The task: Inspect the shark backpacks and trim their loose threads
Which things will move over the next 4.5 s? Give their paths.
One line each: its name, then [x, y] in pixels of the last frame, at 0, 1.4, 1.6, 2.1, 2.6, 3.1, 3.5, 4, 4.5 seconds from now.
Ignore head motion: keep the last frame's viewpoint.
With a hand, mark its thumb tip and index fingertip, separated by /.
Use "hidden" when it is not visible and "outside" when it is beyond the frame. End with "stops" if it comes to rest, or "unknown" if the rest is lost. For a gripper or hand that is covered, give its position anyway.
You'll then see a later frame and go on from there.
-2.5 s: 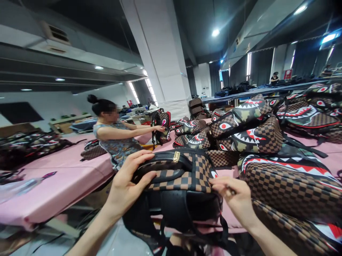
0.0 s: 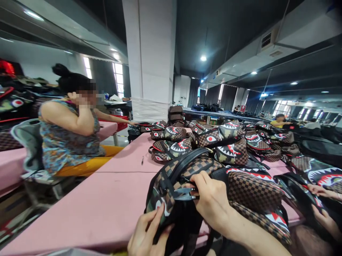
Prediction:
checkered shark backpack: [184, 199] [196, 210] [197, 213] [201, 219] [203, 220] [202, 220] [200, 219] [204, 217] [199, 198]
small thread snips: [186, 193] [212, 149] [214, 151] [213, 196] [210, 200] [208, 200] [207, 199] [234, 177] [218, 164]
left hand: [165, 224]/[165, 207] [191, 189]/[186, 190] [188, 191]/[184, 200] [188, 188]/[193, 189] [187, 195]/[193, 191] [187, 195]/[193, 192] [186, 195]/[192, 193] [213, 174]/[203, 152] unknown
right hand: [197, 184]/[192, 184] [209, 149]/[210, 148] [212, 153]/[215, 147] [220, 201]/[215, 191] [217, 199]/[215, 198] [217, 198]/[216, 196] [218, 196]/[215, 197] [227, 180]/[223, 175] [213, 168]/[211, 161]

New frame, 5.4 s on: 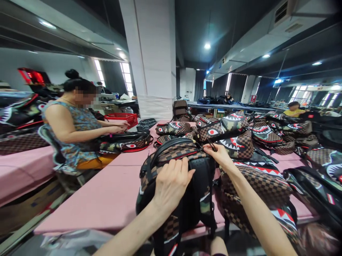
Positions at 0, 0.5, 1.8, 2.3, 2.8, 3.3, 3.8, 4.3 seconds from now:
checkered shark backpack: [179, 188] [171, 199] [163, 219] [165, 213] [171, 200] [167, 207] [166, 203] [167, 201]
small thread snips: [213, 147] [205, 165] hidden hidden [220, 170] [201, 170] [203, 175] [190, 160]
left hand: [191, 171]/[185, 160] [178, 191]/[179, 178] [176, 213]/[167, 209] [177, 202]/[176, 202] [190, 157]/[179, 168] [185, 155]/[173, 172] [183, 163]/[172, 171] [182, 164]/[172, 170]
right hand: [202, 149]/[202, 150] [206, 165]/[204, 165] [157, 159]/[166, 163] [163, 153]/[168, 157] [205, 175]/[203, 178] [192, 175]/[185, 169] [192, 179]/[198, 176] [189, 161]/[186, 158]

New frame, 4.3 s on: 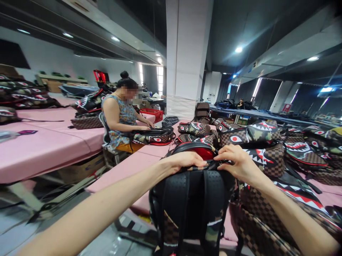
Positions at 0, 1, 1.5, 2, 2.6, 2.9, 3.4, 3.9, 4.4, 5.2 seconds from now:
checkered shark backpack: [192, 199] [191, 201] [192, 197] [193, 195] [187, 194] [185, 193] [184, 194] [184, 197] [186, 198] [184, 202]
small thread snips: [218, 164] [214, 163] [240, 192] [229, 189] [197, 170] [199, 170] [197, 171] [195, 176] [203, 168] [196, 176]
left hand: [211, 166]/[200, 170] [212, 165]/[199, 170] [209, 152]/[208, 164] [179, 176]/[179, 169] [181, 180]/[177, 175] [181, 181]/[177, 175] [181, 181]/[177, 177] [180, 184]/[176, 179] [182, 180]/[179, 175] [184, 170]/[185, 176]
right hand: [217, 165]/[215, 161] [214, 165]/[211, 163] [225, 190]/[229, 182] [220, 186]/[228, 191] [200, 171]/[199, 167] [202, 170]/[201, 169] [200, 171]/[200, 170] [201, 175]/[199, 174] [203, 171]/[203, 169] [201, 176]/[199, 172]

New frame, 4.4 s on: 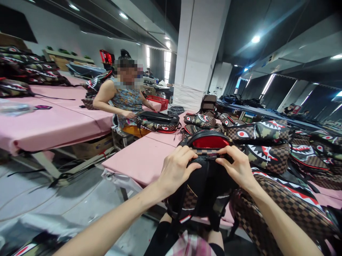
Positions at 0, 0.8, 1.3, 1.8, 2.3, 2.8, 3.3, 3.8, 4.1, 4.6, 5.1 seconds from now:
checkered shark backpack: [202, 179] [201, 182] [200, 181] [203, 181] [206, 181] [208, 183] [213, 182] [212, 174] [212, 174] [210, 175] [210, 176]
small thread snips: [218, 156] [212, 162] [212, 158] [208, 156] [249, 190] [245, 193] [245, 177] [245, 164] [238, 158] [235, 158] [234, 157]
left hand: [198, 164]/[196, 159] [201, 155]/[202, 160] [193, 158]/[199, 160] [196, 159]/[200, 163] [177, 160]/[183, 166] [189, 184]/[182, 188] [230, 155]/[227, 157] [231, 145]/[225, 149] stops
right hand: [217, 158]/[218, 156] [217, 162]/[215, 158] [220, 162]/[212, 156] [216, 165]/[206, 162] [240, 181]/[241, 179] [235, 187]/[233, 189] [252, 154]/[247, 156] [243, 160]/[240, 156] [242, 161]/[243, 156] [237, 157]/[238, 156] [237, 156]/[238, 155]

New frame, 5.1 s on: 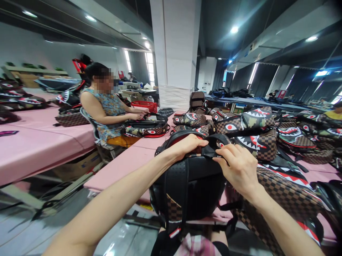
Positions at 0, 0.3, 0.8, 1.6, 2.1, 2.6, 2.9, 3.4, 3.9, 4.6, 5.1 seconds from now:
small thread snips: [214, 156] [214, 156] [212, 156] [207, 164] [224, 160] [216, 157] [214, 158] [215, 156] [213, 156] stops
left hand: [210, 143]/[202, 150] [209, 144]/[202, 151] [209, 144]/[202, 150] [207, 150]/[202, 154] [210, 144]/[203, 151] stops
right hand: [216, 154]/[217, 153] [215, 154]/[216, 153] [215, 154]/[216, 154] [215, 154]/[201, 159] [220, 158]/[220, 157] [221, 158]/[219, 154] [218, 158]/[216, 155] [219, 155]/[217, 152] [216, 157]/[215, 153] stops

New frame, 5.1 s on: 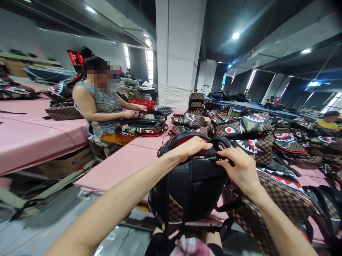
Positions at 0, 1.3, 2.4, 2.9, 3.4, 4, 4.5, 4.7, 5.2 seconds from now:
checkered shark backpack: [187, 182] [202, 189] [197, 195] [207, 197] [199, 219] [186, 215] [187, 215] [187, 211] [191, 194]
small thread snips: [216, 159] [245, 180] [248, 191] hidden hidden [209, 204] [213, 192] [221, 174] [218, 169]
left hand: [214, 146]/[205, 153] [223, 162]/[230, 162] [215, 174]/[228, 174] unknown
right hand: [219, 159]/[218, 156] [245, 180]/[242, 175] [235, 198]/[241, 186] [231, 201]/[223, 189] [219, 171]/[218, 175] [201, 205]/[206, 206] [206, 192]/[211, 196] [212, 175]/[214, 178] [212, 172]/[214, 174]

